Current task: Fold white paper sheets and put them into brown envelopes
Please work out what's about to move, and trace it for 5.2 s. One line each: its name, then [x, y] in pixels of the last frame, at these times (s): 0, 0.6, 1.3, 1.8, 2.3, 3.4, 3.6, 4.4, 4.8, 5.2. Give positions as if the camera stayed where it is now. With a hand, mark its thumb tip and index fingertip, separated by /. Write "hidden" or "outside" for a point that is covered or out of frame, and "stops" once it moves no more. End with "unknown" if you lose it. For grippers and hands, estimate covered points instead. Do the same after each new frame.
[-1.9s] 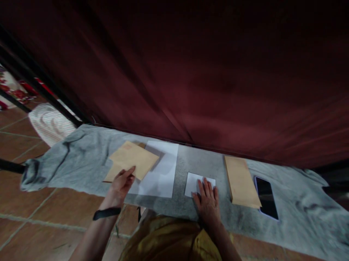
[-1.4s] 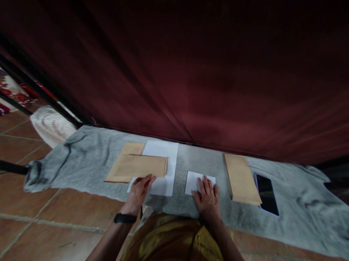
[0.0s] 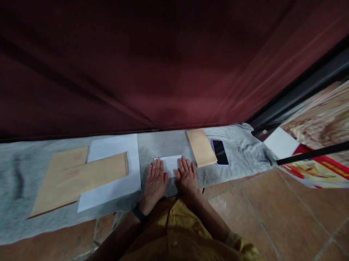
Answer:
left hand: [166, 174]/[163, 162] [166, 174]/[159, 161] [165, 174]/[158, 162] [165, 174]/[158, 162] [165, 174]/[158, 162] [165, 174]/[159, 161] [165, 175]/[160, 163] [118, 183]/[115, 158] stops
right hand: [177, 171]/[179, 160] [178, 171]/[181, 160] [183, 171]/[183, 162] [178, 177]/[178, 163] [183, 169]/[181, 162] [182, 171]/[181, 162] [181, 168]/[180, 166] [180, 169]/[180, 169] [180, 169]/[179, 169] [182, 169]/[181, 163]

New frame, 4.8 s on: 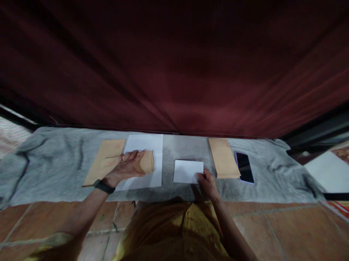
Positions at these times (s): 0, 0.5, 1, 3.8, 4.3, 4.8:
brown envelope: [130, 163] [129, 164] [148, 164] [183, 195] [180, 188] [168, 181]
left hand: [143, 174]/[144, 152] [143, 175]/[145, 151] [165, 172]/[161, 150] [172, 206]/[186, 191] [170, 197]/[183, 180] [167, 188]/[179, 175]
right hand: [199, 174]/[198, 175] [201, 175]/[200, 168] [171, 173]/[168, 162] unknown

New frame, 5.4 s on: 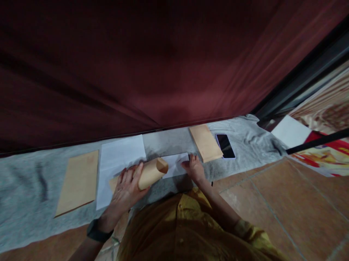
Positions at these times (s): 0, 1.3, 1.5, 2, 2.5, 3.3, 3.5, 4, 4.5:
brown envelope: [140, 177] [139, 177] [141, 177] [141, 178] [145, 178] [154, 176] [155, 175] [155, 173] [157, 170]
folded white paper: [176, 165] [182, 168] [183, 167] [181, 171] [178, 171] [174, 167] [175, 165] [178, 163] hidden
left hand: [146, 183]/[142, 163] [146, 185]/[141, 165] [146, 186]/[143, 166] [147, 187]/[146, 166] [148, 190]/[149, 166] [156, 186]/[157, 164] [157, 185]/[159, 164] [159, 183]/[162, 163] [160, 180]/[165, 161]
right hand: [184, 164]/[190, 156] [194, 164]/[193, 161] [196, 162]/[193, 160] [195, 162]/[190, 161] [191, 163]/[185, 163] [176, 171]/[173, 174] [178, 169]/[173, 172] [178, 169]/[178, 171] [182, 168]/[183, 164]

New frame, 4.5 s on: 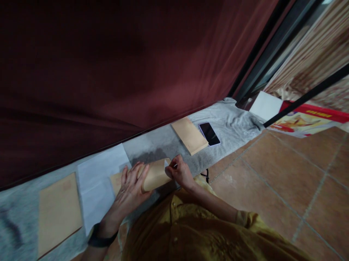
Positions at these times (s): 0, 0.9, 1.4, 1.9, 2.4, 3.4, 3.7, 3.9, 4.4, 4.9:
brown envelope: [142, 178] [148, 157] [149, 156] [154, 153] stops
left hand: [149, 186]/[148, 166] [163, 176]/[162, 173] [161, 174]/[159, 173] [154, 171]/[151, 171] [154, 172]/[152, 171] [159, 164]/[155, 155] [159, 177]/[159, 169] [157, 175]/[158, 171] [159, 180]/[164, 172] [162, 185]/[166, 174]
right hand: [169, 168]/[170, 164] [166, 162]/[168, 162] [165, 165]/[167, 163] [173, 163]/[173, 162] [166, 176]/[160, 169] [167, 176]/[161, 169] [168, 172]/[165, 172] [169, 170]/[167, 170] [169, 167]/[167, 167] [165, 181]/[159, 171]

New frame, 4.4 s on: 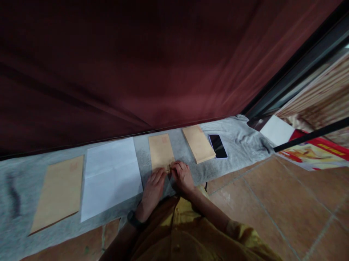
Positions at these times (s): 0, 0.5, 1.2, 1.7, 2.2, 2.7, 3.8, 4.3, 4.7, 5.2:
brown envelope: [161, 154] [162, 153] [162, 154] [162, 154] [162, 154] [162, 153] [168, 149] [162, 154] [163, 156] [164, 157]
left hand: [161, 181]/[167, 174] [163, 186]/[168, 176] [165, 188]/[163, 175] [166, 187]/[167, 174] [164, 188]/[160, 175] [163, 185]/[158, 175] [161, 165]/[160, 168] [165, 171]/[162, 171] [162, 175]/[160, 180] [161, 176]/[160, 183]
right hand: [173, 170]/[172, 169] [167, 183]/[163, 172] [175, 181]/[172, 170] [171, 182]/[167, 171] [175, 180]/[173, 169] [178, 170]/[176, 167] [171, 168]/[168, 165] [173, 167]/[174, 170] [177, 168]/[177, 167] [169, 185]/[165, 175]

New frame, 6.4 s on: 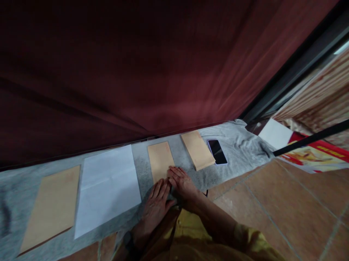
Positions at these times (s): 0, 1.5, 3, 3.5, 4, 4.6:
left hand: [171, 200]/[171, 185] [166, 156]/[164, 148] [159, 186]/[162, 177] [159, 178]/[159, 178] [159, 183]/[156, 182] [163, 191]/[166, 190]
right hand: [171, 180]/[167, 172] [175, 191]/[170, 180] [173, 179]/[170, 175] [169, 179]/[168, 179] unknown

